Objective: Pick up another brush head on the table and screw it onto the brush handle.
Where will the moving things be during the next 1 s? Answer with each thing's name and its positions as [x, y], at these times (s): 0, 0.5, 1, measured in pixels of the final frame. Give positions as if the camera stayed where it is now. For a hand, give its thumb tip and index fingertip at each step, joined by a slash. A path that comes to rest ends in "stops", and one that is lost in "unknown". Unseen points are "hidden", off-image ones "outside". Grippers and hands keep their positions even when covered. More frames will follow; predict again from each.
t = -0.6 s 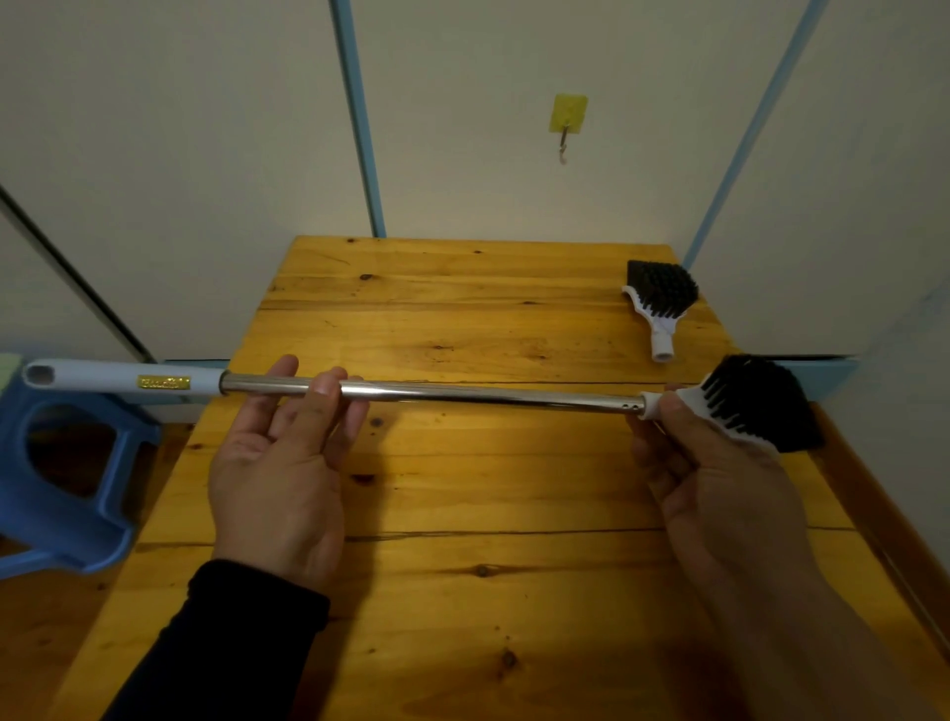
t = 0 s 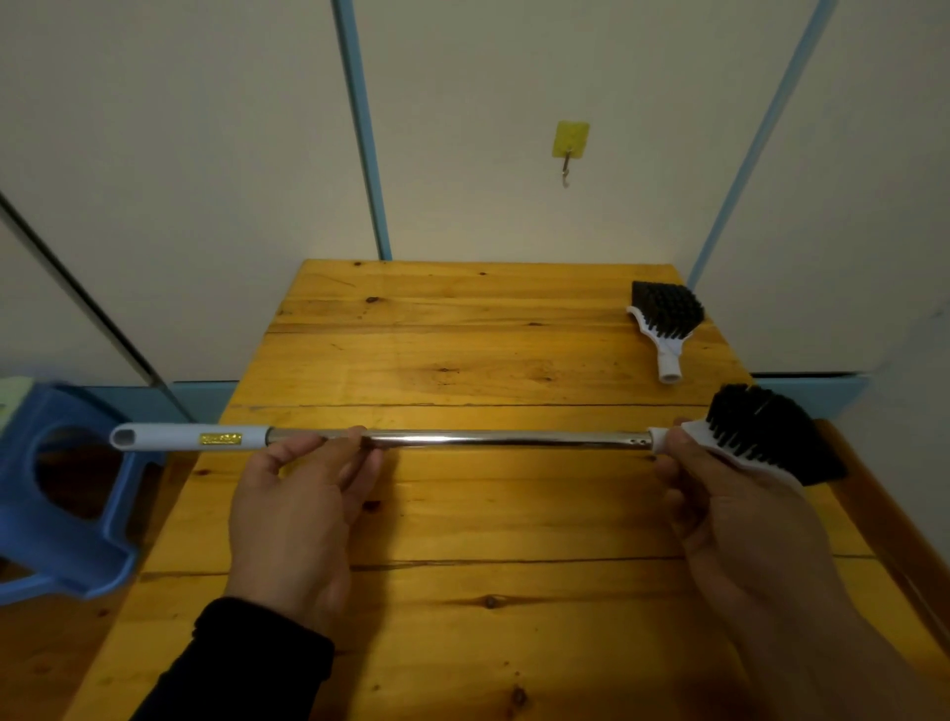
left hand: [352, 431]/[330, 424] [394, 436]/[365, 415] [399, 477]/[366, 435]
right hand: [675, 436]/[669, 424] [671, 446]/[670, 441] [674, 449]/[672, 446]

